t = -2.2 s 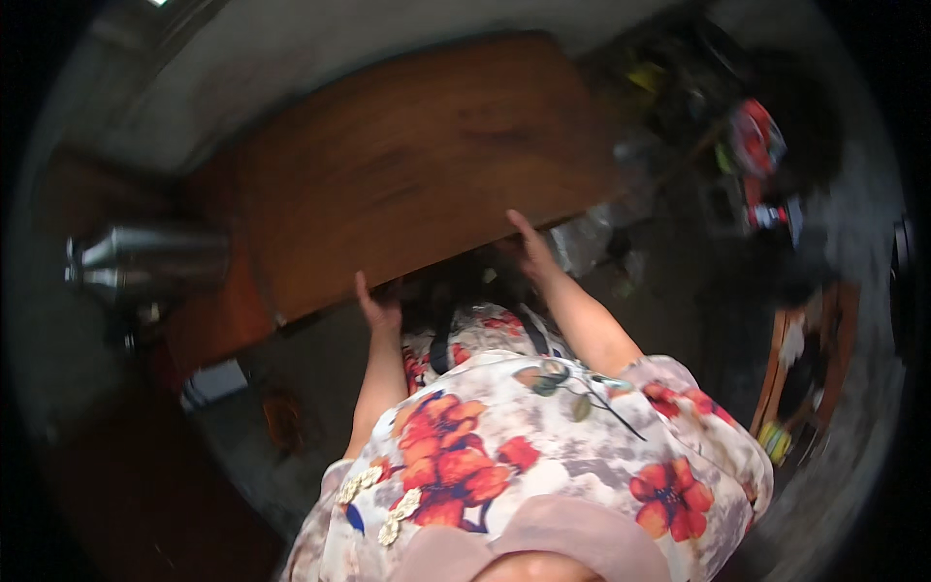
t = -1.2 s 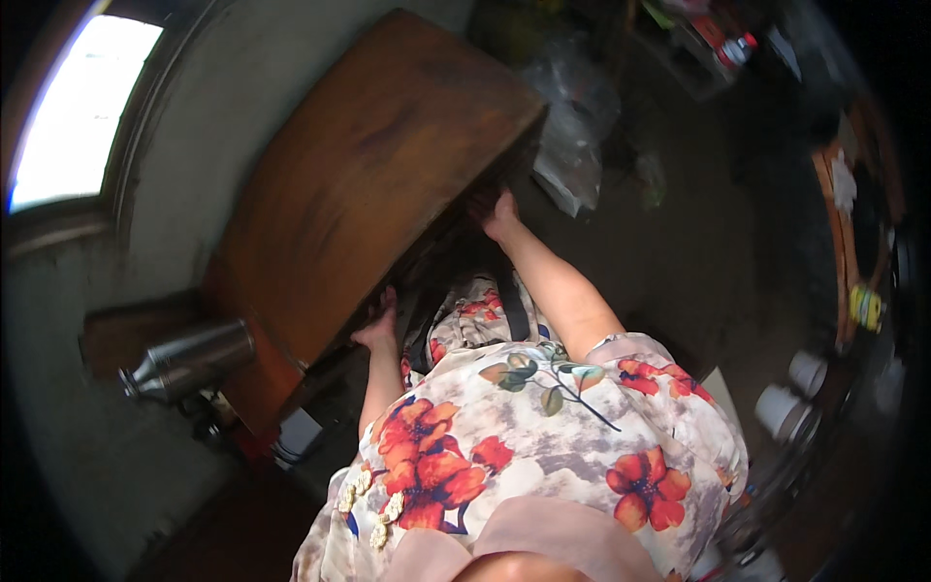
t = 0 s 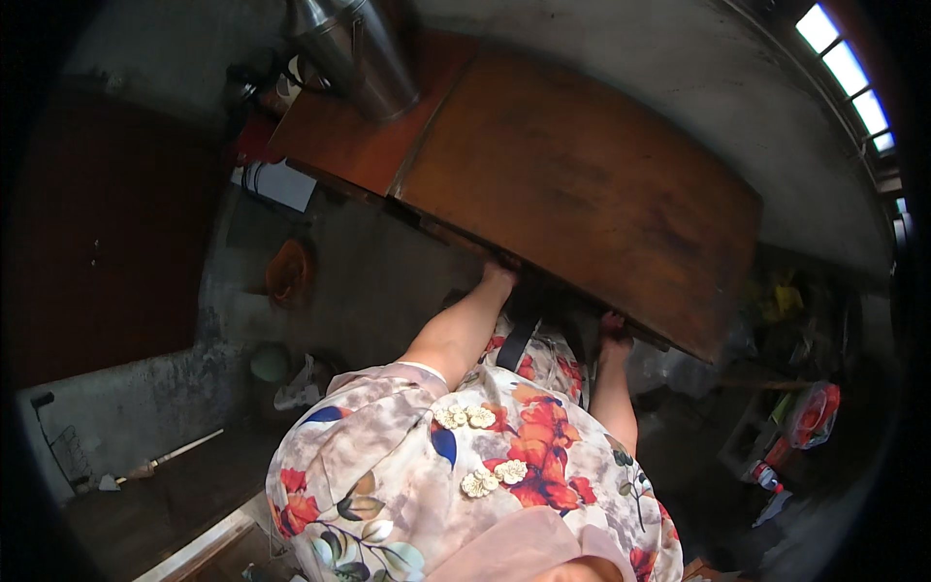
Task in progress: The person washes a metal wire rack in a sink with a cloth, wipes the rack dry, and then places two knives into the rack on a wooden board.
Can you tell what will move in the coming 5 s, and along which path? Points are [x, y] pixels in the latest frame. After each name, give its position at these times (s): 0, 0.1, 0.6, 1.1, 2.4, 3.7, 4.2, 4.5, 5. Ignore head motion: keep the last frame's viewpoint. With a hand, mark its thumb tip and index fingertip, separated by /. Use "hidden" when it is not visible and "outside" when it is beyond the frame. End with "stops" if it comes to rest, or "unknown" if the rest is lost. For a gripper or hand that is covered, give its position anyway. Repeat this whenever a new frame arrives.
brown wooden desk: [589, 189] [584, 187] [583, 186] [584, 194] [585, 199] [575, 188] [576, 185] [567, 183] [568, 184]
left hand: [491, 245]/[499, 238] [488, 245]/[498, 236] [489, 233]/[509, 221] unknown
right hand: [629, 320]/[628, 309] [629, 319]/[629, 309] [629, 302]/[624, 299] [624, 302]/[622, 295] [616, 293]/[611, 289] [548, 284]/[562, 259] [584, 297]/[596, 275] [651, 314]/[630, 298] [650, 307]/[628, 299]

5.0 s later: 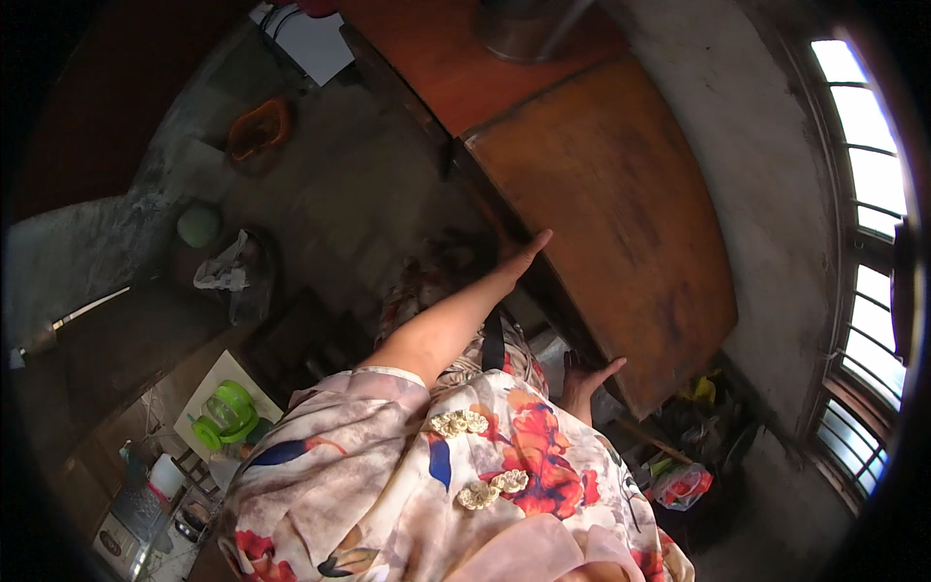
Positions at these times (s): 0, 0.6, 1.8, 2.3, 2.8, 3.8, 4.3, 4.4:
brown wooden desk: [620, 230] [598, 219] [626, 236] [677, 296] [682, 329] [689, 283] [706, 245] [706, 245]
left hand: [552, 234]/[522, 211] [542, 235]/[535, 239] [504, 231]/[527, 243] [473, 191]/[496, 200] [496, 189]/[517, 201] [508, 208]/[531, 226] [549, 188]/[565, 202] [539, 174]/[553, 188]
right hand: [624, 361]/[602, 338] [628, 309]/[627, 309] [583, 330]/[573, 318] [593, 354]/[588, 333] [601, 362]/[594, 337] [602, 369]/[590, 337] [587, 336]/[565, 311] [574, 356]/[555, 333]

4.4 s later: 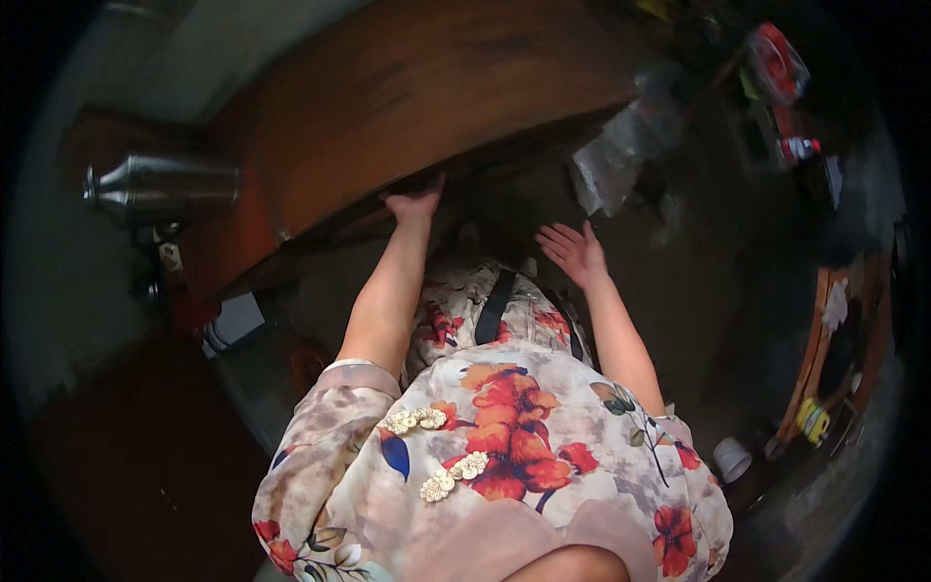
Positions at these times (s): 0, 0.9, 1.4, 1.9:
left hand: [380, 184]/[407, 164] [413, 220]/[412, 230] [461, 165]/[454, 174] [591, 102]/[585, 102]
right hand: [589, 220]/[556, 223] [600, 255]/[590, 261] [617, 293]/[607, 293] [673, 356]/[665, 342]

